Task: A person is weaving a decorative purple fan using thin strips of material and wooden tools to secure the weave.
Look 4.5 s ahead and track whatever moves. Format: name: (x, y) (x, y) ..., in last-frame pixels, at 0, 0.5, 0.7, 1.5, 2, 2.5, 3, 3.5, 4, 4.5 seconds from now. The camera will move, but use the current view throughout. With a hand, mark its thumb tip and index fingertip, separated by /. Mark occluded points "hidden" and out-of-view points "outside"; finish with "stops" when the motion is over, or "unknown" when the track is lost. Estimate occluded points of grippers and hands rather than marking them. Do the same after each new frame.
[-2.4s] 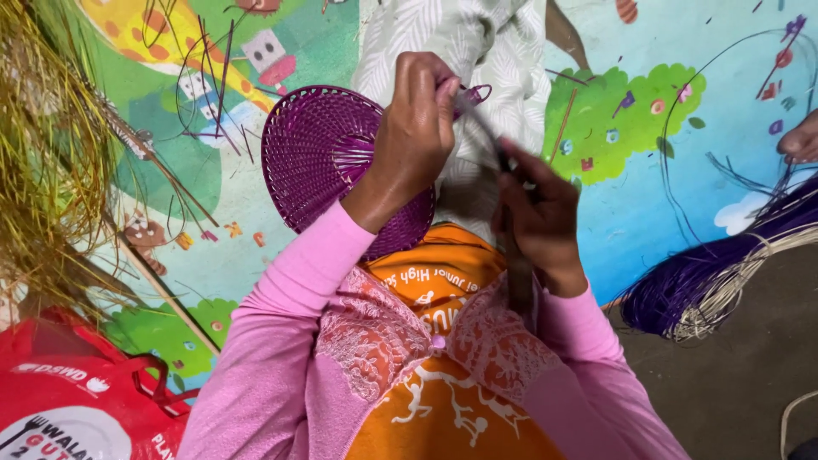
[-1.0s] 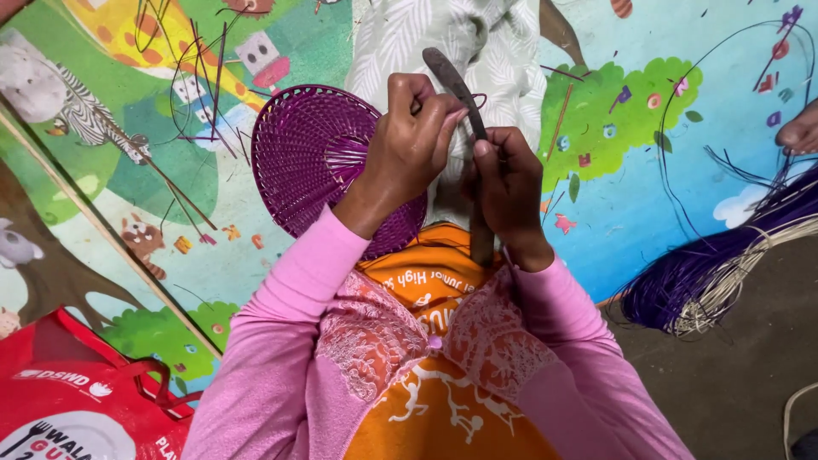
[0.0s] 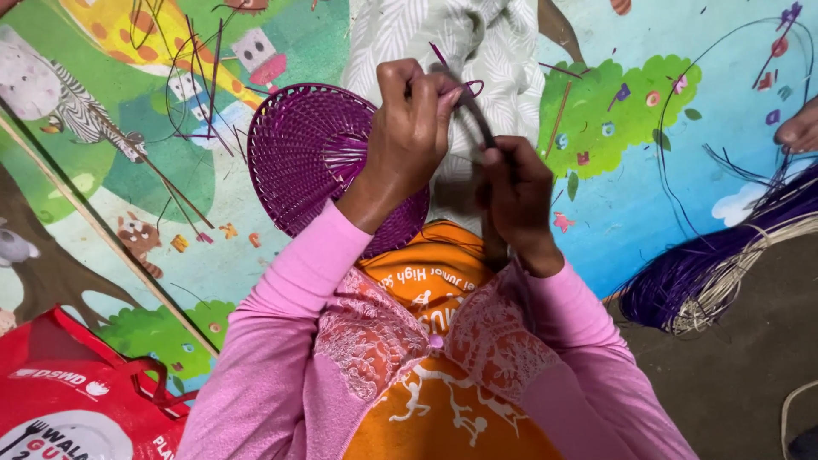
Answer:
purple woven fan: (339, 160) (320, 153) (357, 146) (427, 174) (427, 170) (420, 177) (431, 173) (435, 174) stops
curved knife with wooden handle: (491, 153) (494, 101) (527, 82) (525, 33) (482, 61) (488, 74) (477, 52) (466, 51) stops
left hand: (455, 89)/(439, 86) (414, 74)/(407, 52) (267, 49)/outside (434, 78)/(445, 26) (420, 74)/(428, 45) (449, 67)/(427, 24) (451, 85)/(456, 74) (451, 86)/(468, 79) (452, 85)/(462, 76) (462, 87)/(468, 76)
right hand: (491, 151)/(489, 154) (454, 86)/(460, 85) (496, 47)/(496, 32) (465, 20)/outside (427, 97)/(460, 23) (440, 117)/(465, 42) (475, 48)/(449, 26) (465, 46)/(453, 32) stops

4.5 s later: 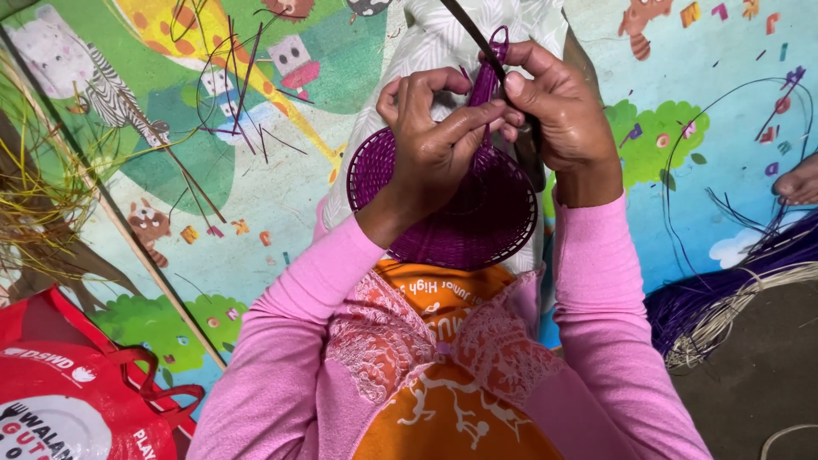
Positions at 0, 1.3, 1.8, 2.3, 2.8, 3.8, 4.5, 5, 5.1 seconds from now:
purple woven fan: (463, 194) (464, 193) (466, 185) (466, 185) (466, 184) (462, 185) (460, 189) (444, 173) (442, 175)
curved knife with wooden handle: (506, 83) (506, 80) (525, 88) (527, 90) (525, 89) (526, 89) (522, 90) (525, 83) (527, 79)
left hand: (496, 114)/(505, 104) (481, 107)/(481, 110) (480, 127)/(478, 101) (494, 117)/(509, 99) (474, 107)/(467, 110) (458, 123)/(518, 120) (498, 135)/(494, 134) (397, 59)/(414, 62) (433, 73)/(446, 70)
right hand: (503, 80)/(495, 59) (508, 81)/(499, 61) (514, 65)/(512, 58) (514, 64)/(511, 57) (509, 67)/(512, 60) (513, 72)/(513, 57) (505, 77)/(495, 54) (525, 69)/(511, 49) (532, 70)/(503, 39)

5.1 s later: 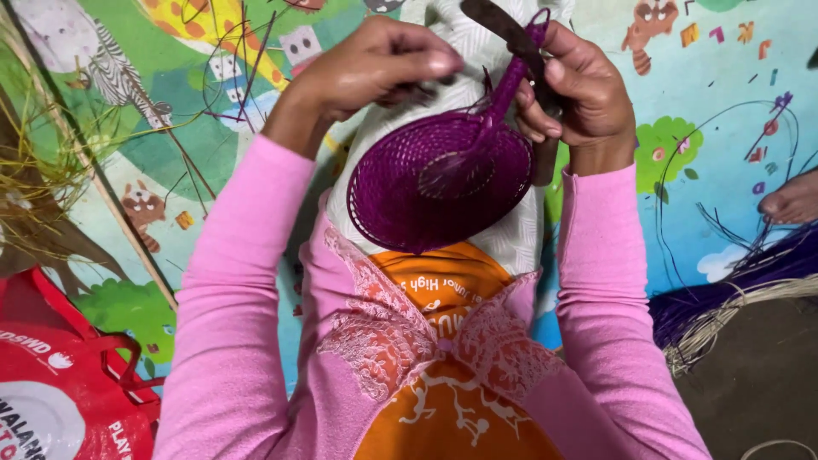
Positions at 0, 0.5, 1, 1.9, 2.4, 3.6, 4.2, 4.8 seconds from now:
purple woven fan: (452, 169) (458, 157) (497, 167) (495, 182) stops
curved knife with wooden handle: (542, 79) (577, 66) (576, 61) (579, 89) (572, 91) (569, 86) (564, 88) (558, 94)
left hand: (452, 67)/(463, 67) (487, 98)/(461, 104) (521, 91)/(499, 119) (533, 108)/(520, 78) (544, 87)/(543, 106) (538, 89)/(540, 97) (542, 94)/(547, 98) (539, 87)/(548, 96)
right hand: (547, 71)/(521, 40) (542, 48)/(539, 13) (521, 47)/(523, 25) (605, 56)/(550, 57) (586, 55)/(541, 47) (565, 81)/(556, 64) (556, 83)/(549, 70) (552, 85)/(555, 72)

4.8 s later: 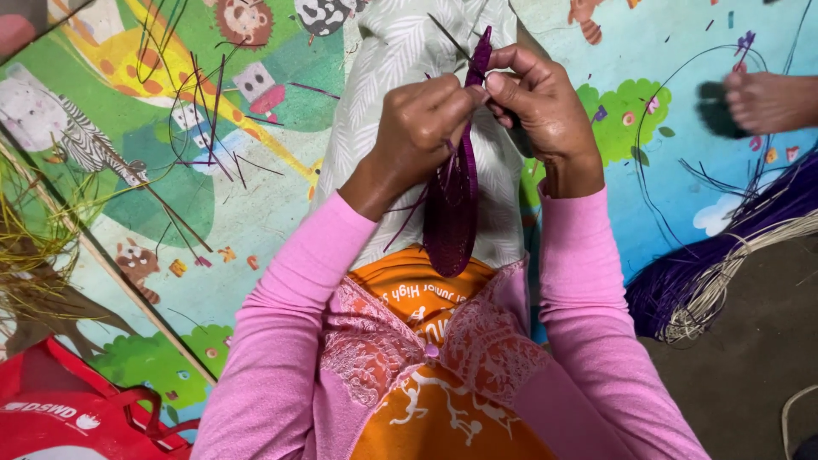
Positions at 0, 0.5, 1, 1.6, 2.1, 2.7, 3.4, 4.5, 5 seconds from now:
purple woven fan: (454, 185) (460, 173) (462, 188) (453, 172) (462, 170) (470, 180) stops
curved knife with wooden handle: (496, 87) (508, 82) (515, 81) (575, 142) (580, 142) (599, 128) stops
left hand: (468, 87)/(477, 94) (326, 58)/(303, 52) (490, 147)/(457, 158) (437, 96)/(434, 98) (451, 76)/(436, 78) (483, 134)/(464, 120) (479, 106)/(469, 104) (480, 94)/(470, 96) (492, 100)/(476, 106)
right hand: (487, 80)/(490, 67) (501, 77)/(499, 65) (512, 83)/(508, 68) (550, 144)/(544, 120) (538, 150)/(538, 127) (505, 135)/(529, 117) (499, 124)/(523, 122) (502, 122)/(526, 131) (502, 119)/(510, 118)

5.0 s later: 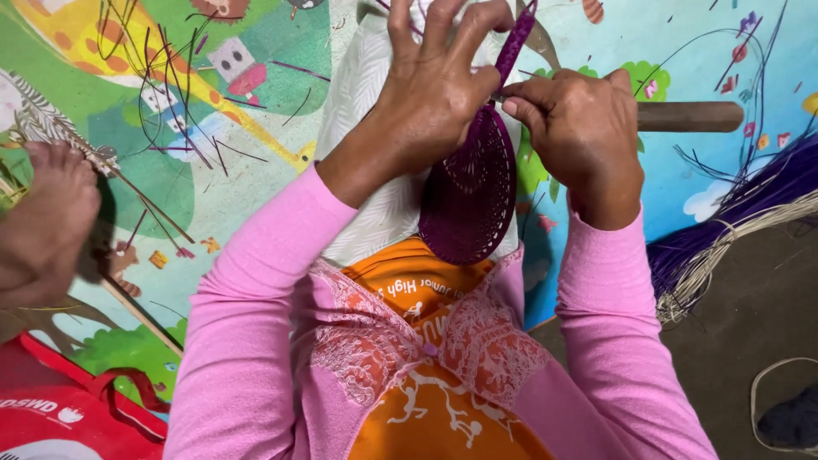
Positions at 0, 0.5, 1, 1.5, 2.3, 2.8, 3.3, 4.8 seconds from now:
purple woven fan: (473, 166) (471, 165) (476, 162) (478, 162) (477, 162) (476, 167) (480, 168) (491, 159)
curved knife with wooden handle: (607, 114) (604, 113) (597, 113) (599, 110) (590, 104) (581, 79) (588, 68) hidden
left hand: (498, 81)/(479, 87) (478, 71)/(470, 81) (500, 40)/(491, 33) (502, 130)/(472, 85) (513, 79)/(491, 51) (489, 111)/(482, 113) (483, 129)/(478, 137) (313, 77)/(308, 67)
right hand: (505, 101)/(514, 100) (498, 97)/(516, 113) (518, 97)/(521, 94) (519, 94)/(526, 83) (512, 96)/(521, 98) (502, 92)/(513, 90) (507, 83)/(514, 80) (543, 58)/(521, 29)

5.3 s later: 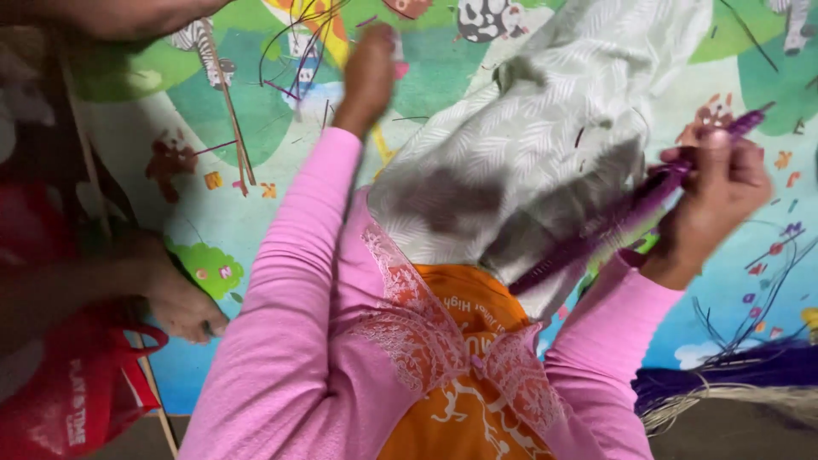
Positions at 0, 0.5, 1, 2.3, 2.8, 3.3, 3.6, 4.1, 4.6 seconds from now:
purple woven fan: (607, 233) (533, 182) (530, 178) (529, 179) stops
bunch of purple strip offcuts: (304, 64) (315, 41) (328, 25) (376, 2) (391, 30) (407, 58) (416, 74) (389, 85) (365, 87)
left hand: (385, 39)/(399, 40) (339, 11)/outside (333, 21)/(334, 31) (361, 26)/(381, 15) unknown
right hand: (716, 130)/(700, 138) (600, 97)/(603, 116) (600, 95)/(602, 114) (595, 94)/(597, 115) stops

